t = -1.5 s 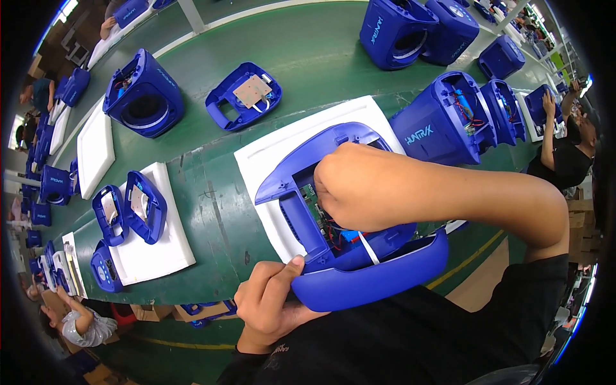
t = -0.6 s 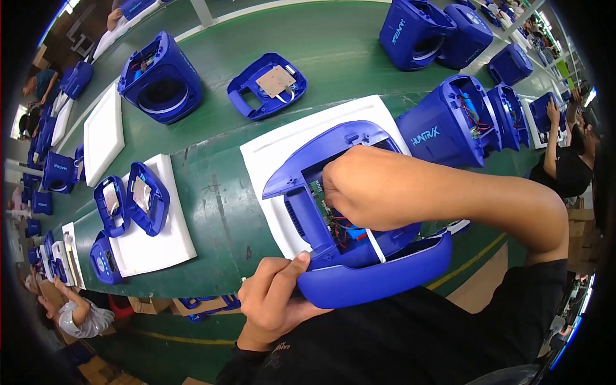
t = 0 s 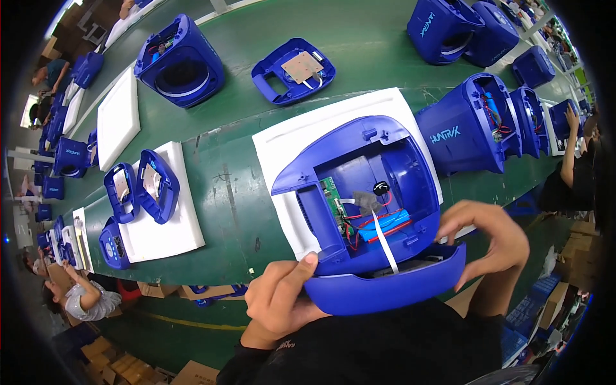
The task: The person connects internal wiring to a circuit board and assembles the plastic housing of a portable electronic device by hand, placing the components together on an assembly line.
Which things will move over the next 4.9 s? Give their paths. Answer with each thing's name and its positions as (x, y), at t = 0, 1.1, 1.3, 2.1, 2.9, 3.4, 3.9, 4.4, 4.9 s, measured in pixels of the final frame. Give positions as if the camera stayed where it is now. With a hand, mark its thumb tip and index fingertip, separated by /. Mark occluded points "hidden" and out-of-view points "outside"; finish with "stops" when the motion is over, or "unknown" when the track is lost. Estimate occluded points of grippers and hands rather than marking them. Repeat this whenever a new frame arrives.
blue speaker housing: (358, 195) (344, 206) (336, 216) (407, 2) (408, 6) (424, 2) stops
blue top cover with buttons: (385, 286) (376, 293) (252, 295) outside outside outside stops
blue speaker housing: (442, 29) (442, 29) (442, 29) (442, 29) (466, 34) (495, 26) (445, 84) (336, 169) (332, 170)
blue top cover with buttons: (294, 71) (294, 71) (294, 71) (294, 71) (294, 71) (372, 46) (288, 75) (189, 255) (321, 324)
left hand: (343, 279)/(308, 253) (267, 192)/(266, 166) (222, 227)/(221, 190) outside outside (321, 93)/(331, 83) (278, 102)/(262, 86) (152, 289)/(136, 274) (293, 337)/(288, 327)
right hand: (450, 279)/(444, 233) (394, 194)/(384, 147) (295, 313)/(324, 182) (441, 21)/outside (459, 27)/(472, 17) (501, 31)/(509, 17) (484, 192)/(494, 157) (401, 243)/(398, 220) (310, 283)/(288, 270)

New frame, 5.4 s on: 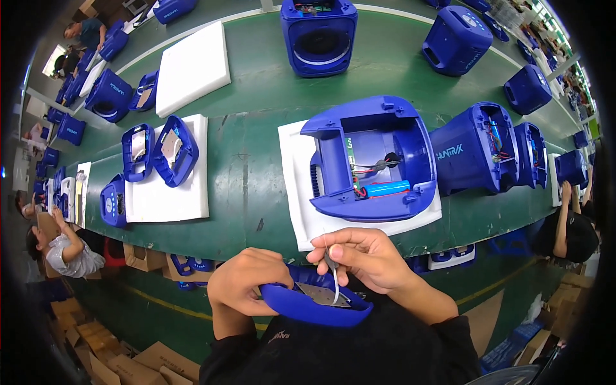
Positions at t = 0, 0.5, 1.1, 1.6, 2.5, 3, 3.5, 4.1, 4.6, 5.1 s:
blue top cover with buttons: (316, 298) (347, 290) (380, 240) (379, 246) (377, 247) (377, 246) (377, 245) (378, 245) (378, 248) (377, 163)
left hand: (291, 303)/(283, 291) (317, 298)/(317, 269) (346, 229)/(318, 200) (348, 234)/(317, 199) (348, 232)/(317, 197) (348, 228)/(318, 196) (349, 230)/(318, 196) (351, 228)/(318, 195) (352, 228)/(320, 195) (328, 138)/(313, 110)
right hand: (333, 250)/(313, 241) (384, 245)/(379, 230) (366, 159)/(370, 163) (366, 163)/(376, 171) (377, 160)/(383, 169) (374, 158)/(381, 167) (369, 158)/(378, 169) (364, 162)/(378, 167) (374, 151)/(386, 154) (436, 183)/(446, 135)

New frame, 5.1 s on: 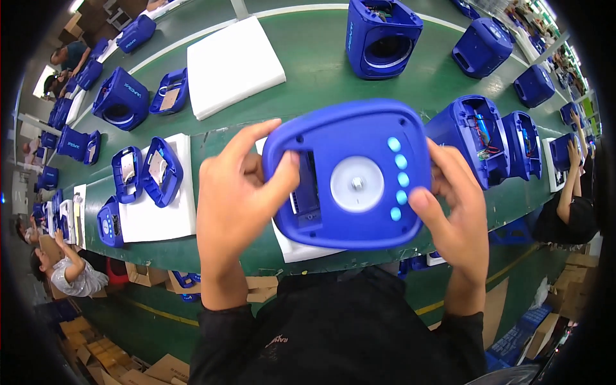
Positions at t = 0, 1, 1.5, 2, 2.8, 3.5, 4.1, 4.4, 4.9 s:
blue speaker housing: (335, 177) (334, 184) (326, 187) (321, 189) (268, 80) (265, 38) stops
blue top cover with buttons: (348, 175) (331, 165) (322, 168) (315, 173) (246, 36) (251, 1) stops
blue speaker housing: (382, 38) (382, 38) (382, 38) (382, 38) (382, 38) (382, 38) (363, 22) (302, 65) (291, 183)
blue top cover with buttons: (170, 92) (170, 92) (170, 92) (170, 92) (170, 92) (170, 92) (200, 79) (210, 80) (197, 80)
left hand: (288, 159)/(274, 130) (273, 148)/(274, 145) (263, 153)/(266, 149) (256, 163)/(259, 157) (200, 137)/(192, 118) (287, 181)/(286, 171) (200, 86)/(195, 79) (210, 71)/(215, 53) (182, 71)/(188, 57)
right hand: (406, 197)/(419, 140) (379, 156)/(382, 126) (375, 160)/(376, 126) (365, 165)/(372, 125) (279, 17)/outside outside (405, 22)/(411, 2) (363, 156)/(349, 102) (308, 250)/(290, 228)

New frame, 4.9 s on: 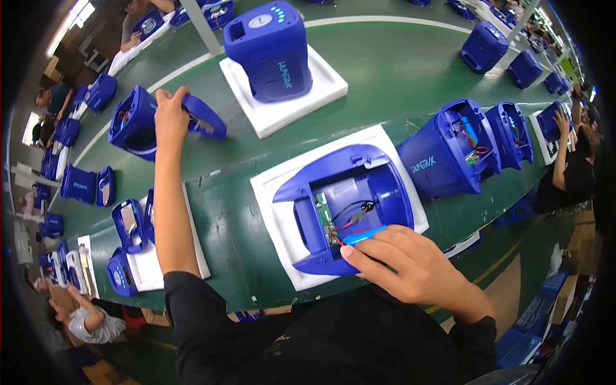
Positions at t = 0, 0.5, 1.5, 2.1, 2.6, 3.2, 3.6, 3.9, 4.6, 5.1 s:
blue speaker housing: (345, 209) (329, 218) stops
blue top cover with buttons: (200, 116) (182, 209) (273, 365) (257, 358) outside (310, 307) (313, 297) (314, 300) (331, 298) (331, 296)
left hand: (181, 108)/(185, 93) (145, 211)/(138, 203) (261, 374)/(246, 339) (265, 362)/(245, 329) (260, 337)/(247, 333) (300, 298)/(289, 264) (306, 297)/(289, 262) (315, 300)/(288, 263) (309, 296)/(287, 264) (311, 295)/(286, 264)
right hand: (367, 271)/(351, 254) (340, 307)/(328, 298) (272, 313)/(254, 306) (285, 293)/(272, 293) (342, 324)/(327, 315) (331, 216)/(338, 220) (328, 219)/(335, 224) (329, 221)/(336, 227) (331, 216)/(340, 216) (330, 214)/(341, 215)

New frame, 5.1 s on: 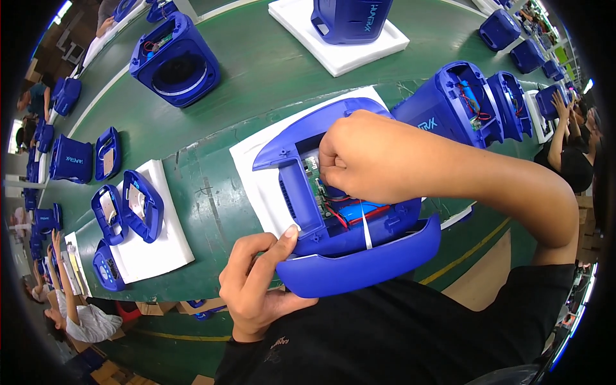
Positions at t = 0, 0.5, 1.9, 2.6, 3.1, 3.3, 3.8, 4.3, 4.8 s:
blue speaker housing: (337, 177) (337, 177) (337, 177) (337, 177) (337, 177) (337, 180) (336, 187) (334, 182) (345, 189)
blue top cover with buttons: (359, 263) (359, 263) (359, 258) (359, 258) (358, 234) (369, 186) (363, 182) (347, 175) (375, 193)
left hand: (317, 267)/(290, 231) (317, 267)/(291, 231) (309, 268)/(292, 230) (308, 267)/(293, 227) (294, 246)/(245, 191) (271, 166)/(249, 138) (257, 152)/(252, 146) (261, 157)/(262, 144) (271, 203)/(252, 150)
right hand: (336, 173)/(346, 175) (341, 173)/(351, 173) (336, 173)/(342, 175) (371, 161)/(366, 162) (435, 250)/(434, 182) (434, 163)/(410, 128) (398, 167)/(387, 119) (394, 176)/(382, 135) (385, 205)/(386, 135)

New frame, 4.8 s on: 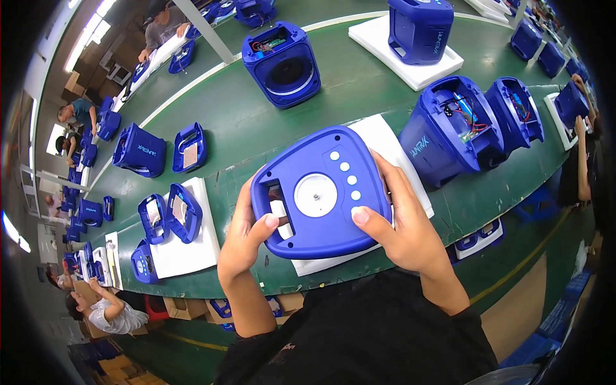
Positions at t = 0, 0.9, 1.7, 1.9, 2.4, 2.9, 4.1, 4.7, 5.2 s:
blue speaker housing: (325, 199) (301, 214) (220, 97) (234, 99) stops
blue top cover with buttons: (318, 193) (222, 240) (199, 77) (208, 66) (208, 66) (208, 66) hidden hidden hidden
blue speaker housing: (281, 64) (281, 64) (281, 64) (296, 47) (293, 52) (311, 200) stops
blue top cover with buttons: (189, 148) (189, 148) (189, 148) (199, 135) (198, 144) (162, 159) (281, 292) (285, 303) (288, 300)
left hand: (271, 208)/(267, 171) (220, 226)/(227, 196) (196, 91)/(204, 92) (191, 97)/(203, 99) (211, 106)/(208, 111) (155, 154)/(144, 151) (252, 282)/(252, 256) (258, 315)/(257, 266) (254, 306)/(263, 267)
right hand: (354, 212)/(373, 156) (268, 288)/(291, 177) (264, 62)/(263, 48) (277, 49)/(285, 32) (311, 72)/(310, 48) (357, 255)/(336, 230) (291, 253)/(280, 266) (284, 272)/(274, 277) (287, 273)/(279, 276)

